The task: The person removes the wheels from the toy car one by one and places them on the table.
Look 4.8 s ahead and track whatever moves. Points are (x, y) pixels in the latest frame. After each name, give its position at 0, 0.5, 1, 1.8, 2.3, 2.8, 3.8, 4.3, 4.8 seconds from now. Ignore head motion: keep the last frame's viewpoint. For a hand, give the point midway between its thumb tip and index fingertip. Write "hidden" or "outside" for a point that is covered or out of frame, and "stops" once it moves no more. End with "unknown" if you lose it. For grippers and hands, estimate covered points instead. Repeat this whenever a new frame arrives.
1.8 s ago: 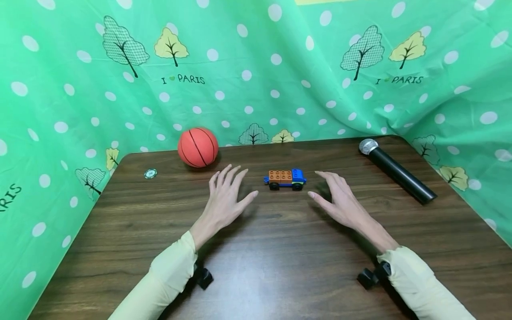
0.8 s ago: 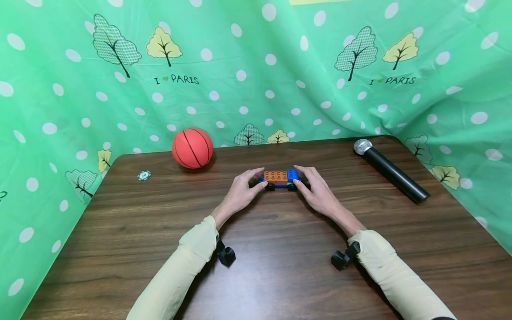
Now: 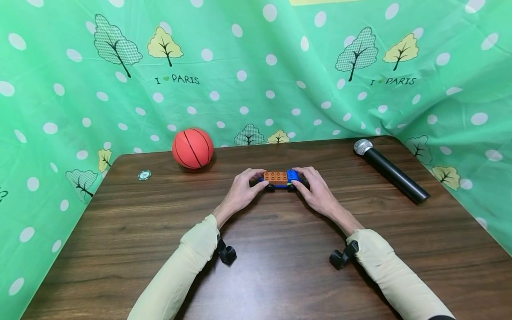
blue and orange toy car: (281, 179) (276, 180) (273, 181) (266, 191) (269, 192) (271, 195) (273, 199) stops
black toy wheel: (292, 188) (288, 188) (286, 190) (281, 198) (283, 185) (281, 182) hidden hidden hidden
black toy wheel: (270, 188) (265, 189) (262, 192) (255, 208) (272, 210) (282, 208) (285, 212) (283, 213) (281, 214)
left hand: (275, 177) (270, 178) (265, 182) (274, 184) (274, 183) (279, 182) (281, 186) stops
right hand: (302, 175) (298, 177) (296, 179) (287, 184) (291, 179) (288, 177) (286, 179) stops

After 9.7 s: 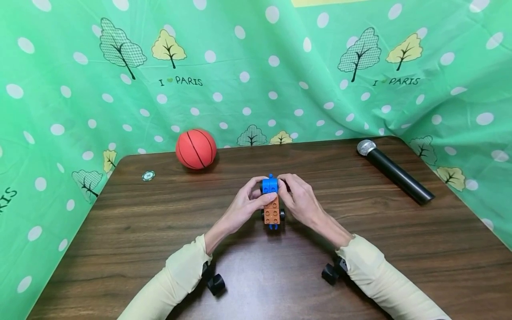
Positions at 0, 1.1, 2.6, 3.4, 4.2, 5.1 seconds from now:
black toy wheel: hidden (280, 182) (296, 175) stops
right hand: (286, 183) (287, 180) (303, 175) (303, 175) (303, 175) (290, 187)

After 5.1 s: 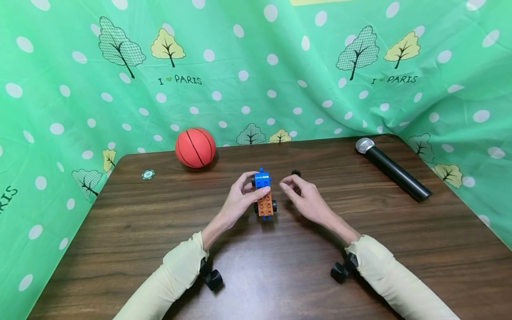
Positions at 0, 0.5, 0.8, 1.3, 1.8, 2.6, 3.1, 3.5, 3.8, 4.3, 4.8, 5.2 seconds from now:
blue and orange toy car: (264, 195) (264, 191) (265, 188) (266, 185) (265, 184) (265, 186) (265, 187) (264, 185) (265, 186) (263, 185) (260, 183) (258, 182)
black toy wheel: (274, 206) (274, 204) (275, 201) (276, 199) hidden hidden hidden hidden hidden (274, 195) (278, 191) (278, 191)
right hand: (290, 185) (279, 200) (280, 196) (282, 191) (280, 193) (281, 196) (280, 197) (280, 195) (280, 196) (280, 195) (281, 192) (284, 191)

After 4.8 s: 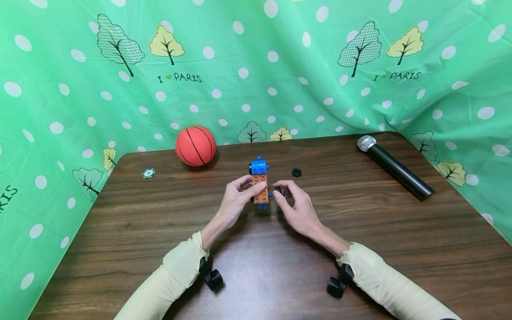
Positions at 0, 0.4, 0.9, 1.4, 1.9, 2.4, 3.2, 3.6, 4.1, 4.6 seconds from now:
black toy wheel: (278, 190) (279, 190) (288, 187) (301, 180) (311, 175) stops
right hand: (282, 191) (285, 190) (295, 188) (308, 181) (318, 174) (318, 172) (317, 172) (316, 172) (317, 171) (311, 170)

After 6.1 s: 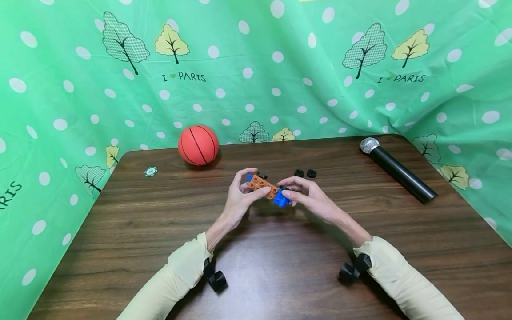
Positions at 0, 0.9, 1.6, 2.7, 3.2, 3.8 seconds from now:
left hand: (270, 179) (272, 182) (278, 186) stops
right hand: (290, 189) (279, 205) (286, 181) stops

